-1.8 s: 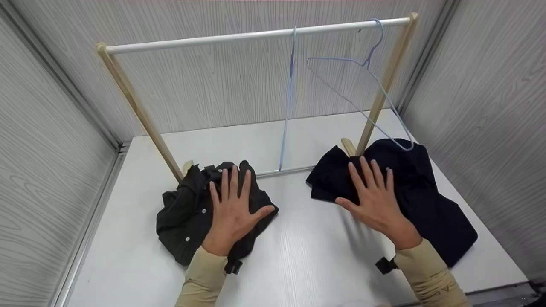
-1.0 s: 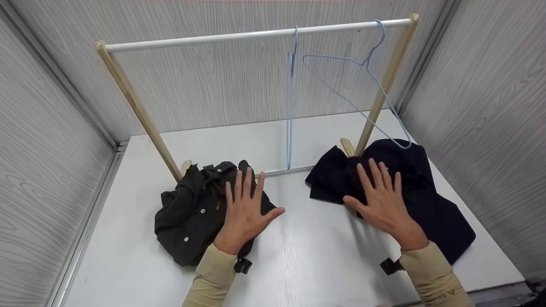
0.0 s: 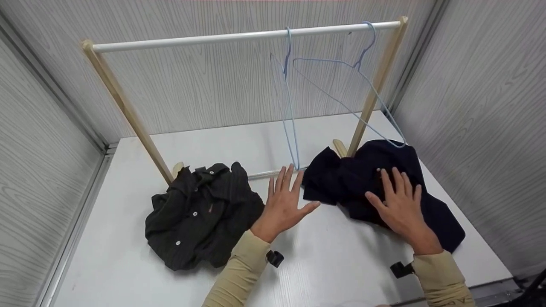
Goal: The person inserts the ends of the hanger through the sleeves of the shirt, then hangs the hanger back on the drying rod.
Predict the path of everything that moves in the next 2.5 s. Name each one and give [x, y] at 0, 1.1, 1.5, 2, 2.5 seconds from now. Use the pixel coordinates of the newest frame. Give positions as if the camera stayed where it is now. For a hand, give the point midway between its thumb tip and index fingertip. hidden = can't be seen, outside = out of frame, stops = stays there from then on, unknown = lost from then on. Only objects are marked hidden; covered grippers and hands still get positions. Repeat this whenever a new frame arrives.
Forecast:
navy blue polo shirt: [381, 186] [381, 186] [383, 190] [380, 195] [370, 198]
left hand: [306, 182] [337, 185] [336, 195] [327, 201] [319, 207]

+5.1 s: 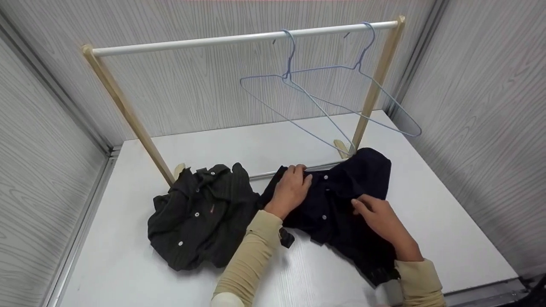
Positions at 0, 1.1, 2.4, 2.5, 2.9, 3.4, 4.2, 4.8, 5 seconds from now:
left hand: [305, 168] [303, 182] [286, 172] [284, 172] [279, 175] [281, 177] [281, 183] stops
right hand: [348, 199] [352, 183] [356, 174] [357, 172] [362, 173] [359, 174] [375, 155] [388, 120] [391, 109]

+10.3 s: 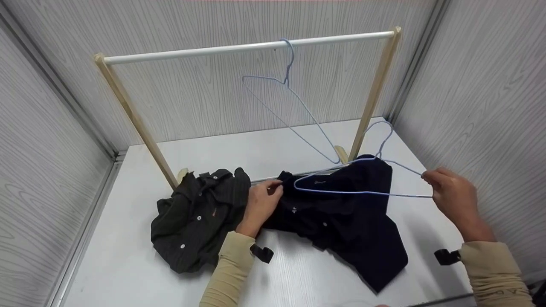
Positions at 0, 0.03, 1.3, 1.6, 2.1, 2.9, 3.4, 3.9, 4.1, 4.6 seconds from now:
light blue wire hanger: [374, 176] [374, 177] [353, 185] [347, 187] [338, 188] [326, 187] [322, 185] [319, 184] stops
left hand: [279, 180] [279, 180] [286, 180] [284, 182] [287, 181] [297, 176] [305, 173] stops
right hand: [422, 174] [421, 175] [397, 183] [393, 184] [384, 183] [374, 183] [372, 181] [391, 175] [386, 181] [357, 189]

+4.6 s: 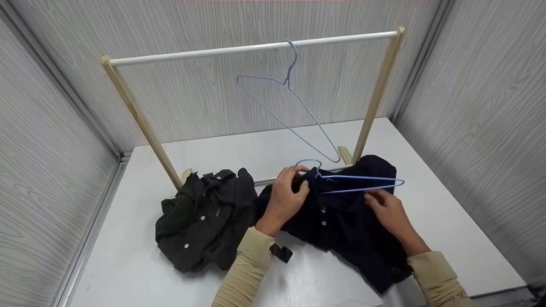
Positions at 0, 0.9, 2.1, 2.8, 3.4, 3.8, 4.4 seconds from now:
light blue wire hanger: [321, 185] [318, 189] [311, 186] [310, 184] [313, 179] [316, 180] [323, 184]
right hand: [361, 190] [348, 190] [370, 185] [383, 178] [396, 173] [399, 171] [392, 172]

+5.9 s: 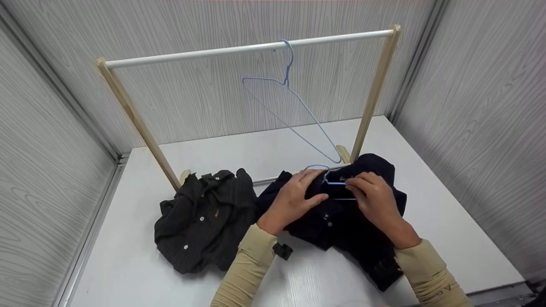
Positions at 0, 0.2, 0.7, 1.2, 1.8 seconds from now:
light blue wire hanger: [328, 189] [329, 187] [343, 184] [353, 182] [350, 182]
left hand: [321, 178] [317, 179] [310, 175] [305, 173] [304, 170]
right hand: [343, 180] [345, 179] [360, 172] [371, 169] [388, 174]

